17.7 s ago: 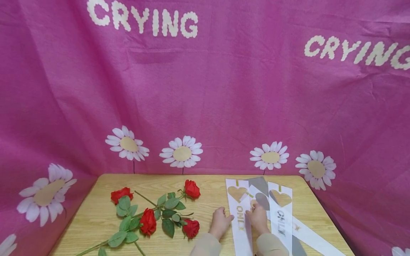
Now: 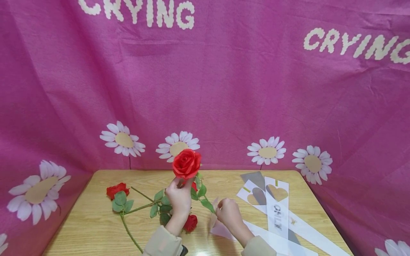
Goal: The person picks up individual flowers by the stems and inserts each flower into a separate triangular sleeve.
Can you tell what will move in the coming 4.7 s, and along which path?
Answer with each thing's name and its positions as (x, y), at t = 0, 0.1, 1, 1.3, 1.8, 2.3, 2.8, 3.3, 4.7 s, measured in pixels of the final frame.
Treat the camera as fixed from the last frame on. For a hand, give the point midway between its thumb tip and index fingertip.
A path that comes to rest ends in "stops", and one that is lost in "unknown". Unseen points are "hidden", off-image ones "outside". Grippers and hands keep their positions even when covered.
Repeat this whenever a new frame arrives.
pale pink triangular flower sleeve: (226, 233) (226, 232) (225, 231) (224, 231) (224, 230) (224, 229) (223, 227) (224, 226) (221, 216)
red rose with leafy stem: (186, 165) (186, 165) (186, 170) (187, 172) (190, 174) (191, 176) (194, 178) (195, 181) (199, 186)
left hand: (195, 171) (194, 171) (196, 178) (197, 180) (199, 180) (200, 183) (202, 185) (204, 187) (205, 189)
right hand: (221, 207) (221, 207) (216, 202) (215, 201) (215, 199) (215, 199) (215, 197) (215, 194) (213, 190)

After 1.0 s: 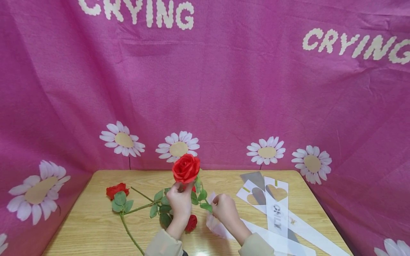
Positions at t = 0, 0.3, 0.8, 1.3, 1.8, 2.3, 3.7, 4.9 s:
pale pink triangular flower sleeve: (224, 231) (224, 231) (223, 230) (223, 229) (223, 227) (223, 225) (220, 215) (218, 213)
red rose with leafy stem: (186, 170) (186, 172) (189, 174) (191, 175) (193, 178) (195, 181) (199, 186) (199, 174)
left hand: (196, 177) (197, 180) (199, 180) (200, 183) (202, 185) (203, 187) (204, 189) (195, 178)
right hand: (216, 202) (215, 201) (214, 199) (215, 198) (215, 196) (214, 194) (213, 189) (217, 179)

